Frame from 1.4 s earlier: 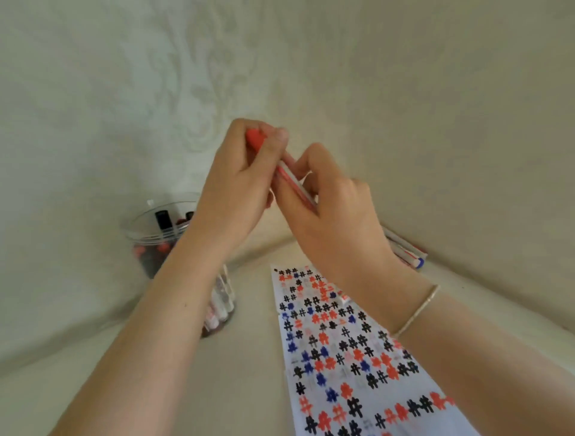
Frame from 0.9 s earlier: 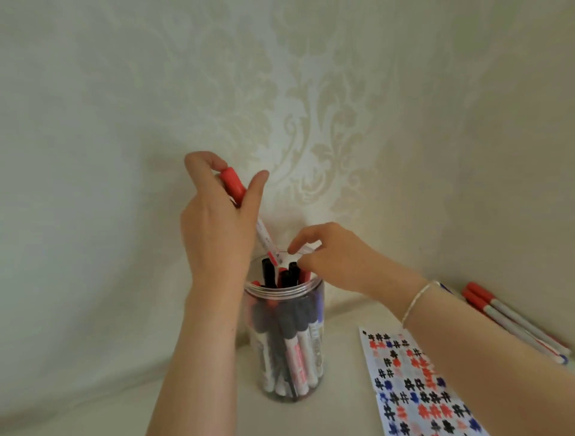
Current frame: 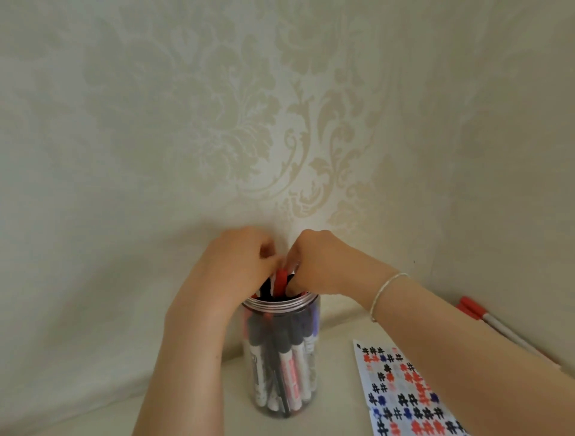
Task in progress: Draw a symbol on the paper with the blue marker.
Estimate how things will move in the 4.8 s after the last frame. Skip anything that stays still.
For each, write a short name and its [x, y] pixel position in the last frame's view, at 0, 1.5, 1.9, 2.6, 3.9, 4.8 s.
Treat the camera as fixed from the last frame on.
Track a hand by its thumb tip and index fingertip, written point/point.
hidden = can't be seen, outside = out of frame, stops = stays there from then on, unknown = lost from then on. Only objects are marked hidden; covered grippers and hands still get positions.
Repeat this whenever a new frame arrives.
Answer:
blue-capped whiteboard marker with gold label: hidden [423, 252] [430, 240] outside outside outside
left hand: [285, 256]/[273, 268] [417, 275]/[418, 262] [438, 264]/[447, 252] [490, 394]/[477, 401] outside outside
right hand: [288, 279]/[285, 270] [393, 250]/[411, 252] [404, 241]/[434, 248] outside outside outside

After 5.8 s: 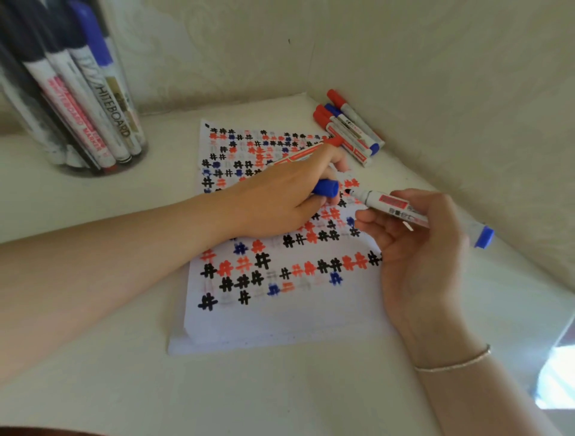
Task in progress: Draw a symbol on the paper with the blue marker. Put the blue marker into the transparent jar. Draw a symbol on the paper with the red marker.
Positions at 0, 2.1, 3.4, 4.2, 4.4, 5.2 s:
blue-capped whiteboard marker with gold label: [415, 214] outside outside outside outside outside
left hand: [322, 194]/[345, 171] outside outside outside outside outside
right hand: [401, 202]/[392, 204] [261, 26]/[289, 55] outside outside outside [302, 111]/[306, 99]

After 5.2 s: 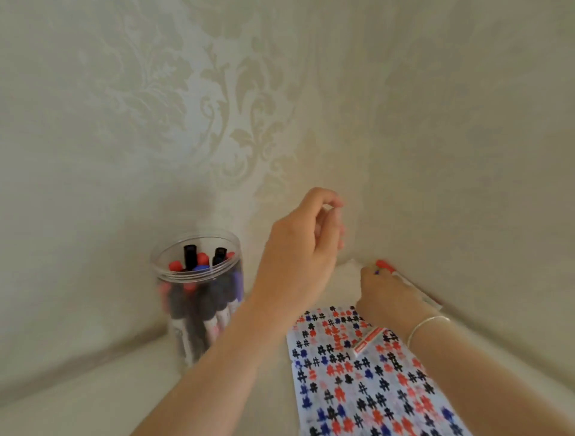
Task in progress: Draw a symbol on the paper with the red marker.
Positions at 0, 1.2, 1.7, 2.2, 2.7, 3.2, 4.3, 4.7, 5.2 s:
red-capped whiteboard marker: hidden [374, 259] [385, 247] [409, 249] [436, 275] [523, 419] [512, 423] [515, 420] [514, 418]
left hand: [338, 208]/[347, 204] [363, 290]/[367, 293] [369, 261]/[367, 292] [398, 271]/[384, 313] [382, 339]/[342, 342] [450, 411]/[422, 419] [463, 434]/[412, 419] stops
right hand: [367, 296]/[365, 282] [346, 260]/[363, 265] [346, 256]/[366, 263] [363, 264]/[387, 271] [391, 264]/[400, 271] [459, 417]/outside outside outside [463, 432]/outside

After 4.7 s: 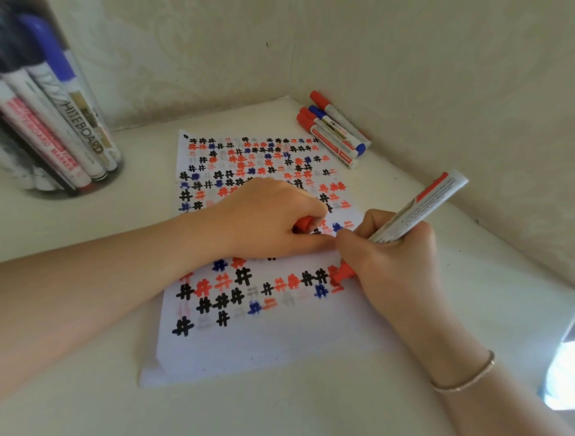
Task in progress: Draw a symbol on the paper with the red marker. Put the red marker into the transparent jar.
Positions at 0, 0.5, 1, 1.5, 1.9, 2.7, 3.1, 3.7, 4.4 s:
red-capped whiteboard marker: [399, 225] [399, 224] [450, 155] [388, 167] [355, 167] [296, 169] outside outside outside
left hand: [343, 237]/[300, 231] [345, 238]/[301, 232] [319, 205]/[311, 199] [313, 196]/[316, 199] [331, 195]/[340, 167] [288, 125]/[284, 177] outside unknown
right hand: [341, 242]/[358, 254] [346, 240]/[368, 256] [382, 143]/[404, 154] [335, 137]/[352, 165] [291, 153]/[318, 173] [327, 135]/[349, 176] [312, 12]/[290, 46] outside outside

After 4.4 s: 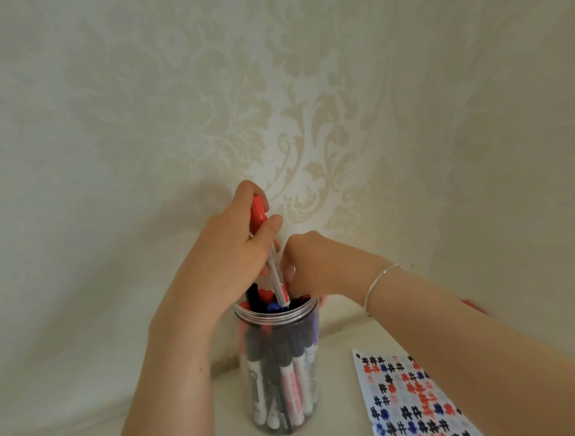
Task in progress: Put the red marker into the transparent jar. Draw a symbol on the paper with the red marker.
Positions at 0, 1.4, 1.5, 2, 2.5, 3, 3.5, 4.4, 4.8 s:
red-capped marker with red-striped label: [485, 349] [485, 349] [485, 349] [485, 349] [447, 327] [455, 301] [482, 299] outside outside
left hand: [278, 212]/[270, 210] [295, 262]/[293, 272] [327, 208]/[327, 216] [455, 344]/[465, 341] [465, 359]/[444, 313] [477, 327]/[476, 333] [497, 333]/[518, 345] outside outside
right hand: [294, 278]/[288, 282] [301, 260]/[280, 266] [338, 238]/[318, 233] [504, 371]/[498, 347] [464, 334]/[460, 333] [466, 285]/[476, 294] [456, 305]/[486, 323] outside outside

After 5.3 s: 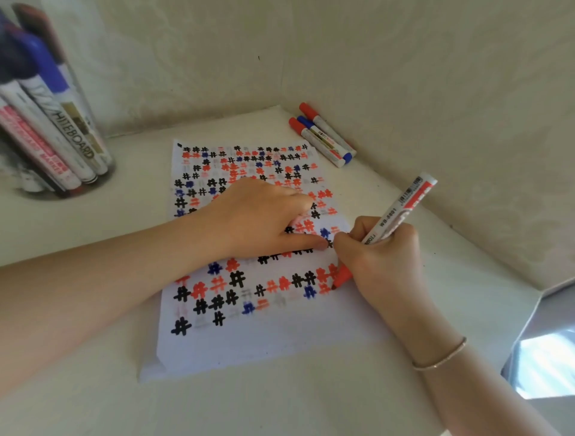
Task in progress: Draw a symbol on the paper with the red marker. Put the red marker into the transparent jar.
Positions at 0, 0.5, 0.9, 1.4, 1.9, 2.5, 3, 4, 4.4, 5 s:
red-capped marker with red-striped label: [385, 228] [388, 227] [391, 226] [427, 225] [384, 220] [345, 209] [270, 160] outside outside outside
left hand: [328, 243]/[289, 221] [328, 245]/[288, 223] [329, 244]/[288, 223] [320, 214]/[309, 204] [308, 211]/[328, 186] [318, 213]/[331, 200] [271, 155]/[288, 172] outside unknown
right hand: [341, 240]/[360, 257] [341, 236]/[360, 254] [344, 236]/[363, 254] [360, 195]/[379, 224] [370, 196]/[375, 212] [370, 187]/[341, 202] [276, 133]/[277, 160] outside outside outside

